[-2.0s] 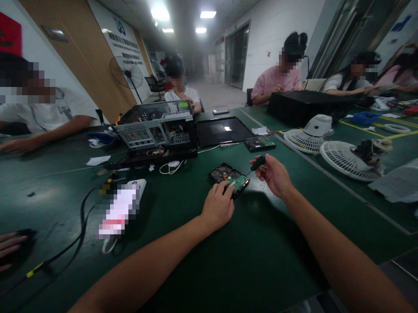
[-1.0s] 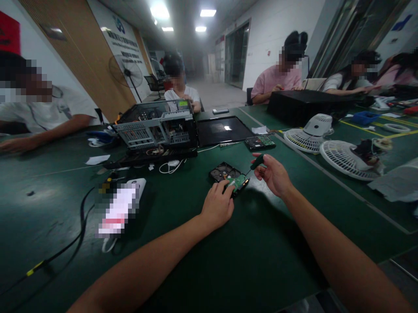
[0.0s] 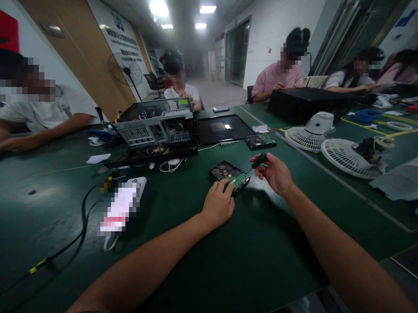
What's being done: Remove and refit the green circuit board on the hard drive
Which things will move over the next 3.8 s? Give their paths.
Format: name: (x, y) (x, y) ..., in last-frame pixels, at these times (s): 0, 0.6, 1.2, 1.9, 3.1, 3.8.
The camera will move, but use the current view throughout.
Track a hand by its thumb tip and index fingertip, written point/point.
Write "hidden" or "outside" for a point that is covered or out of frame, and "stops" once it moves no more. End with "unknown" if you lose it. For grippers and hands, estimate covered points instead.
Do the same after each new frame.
green-handled screwdriver: (255, 164) (255, 164) (255, 164) (255, 162) (274, 166) (274, 169)
left hand: (231, 197)/(236, 184) (231, 197)/(236, 184) (231, 197)/(236, 184) (232, 197)/(236, 184) (215, 181)/(211, 166) (215, 182)/(211, 168)
right hand: (267, 154)/(257, 156) (267, 154)/(256, 155) (264, 155)/(256, 152) (253, 162)/(256, 154) (265, 163)/(268, 156) (269, 167)/(270, 166)

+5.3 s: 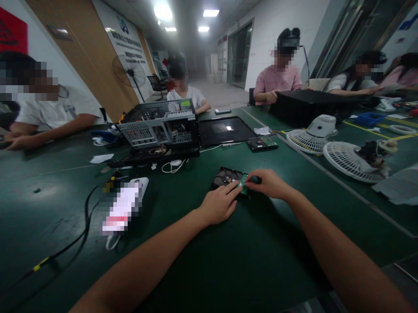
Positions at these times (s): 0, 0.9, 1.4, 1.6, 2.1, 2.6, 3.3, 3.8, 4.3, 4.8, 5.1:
green-handled screwdriver: (257, 181) (256, 182) (272, 164) (275, 170) (265, 179) (265, 174) (260, 166) (258, 168) stops
left hand: (237, 201)/(243, 186) (237, 202)/(243, 186) (234, 195)/(234, 178) (229, 187)/(221, 170) (230, 188)/(221, 171) (236, 195)/(238, 181) (239, 205)/(244, 186) stops
right hand: (248, 184)/(247, 184) (247, 184)/(247, 185) (262, 161)/(262, 162) (263, 162)/(264, 168) (251, 173)/(254, 177) (261, 159)/(260, 167) (254, 165)/(257, 163) (252, 166)/(255, 164) (263, 157)/(252, 160) (261, 158)/(253, 164) (264, 156)/(251, 160)

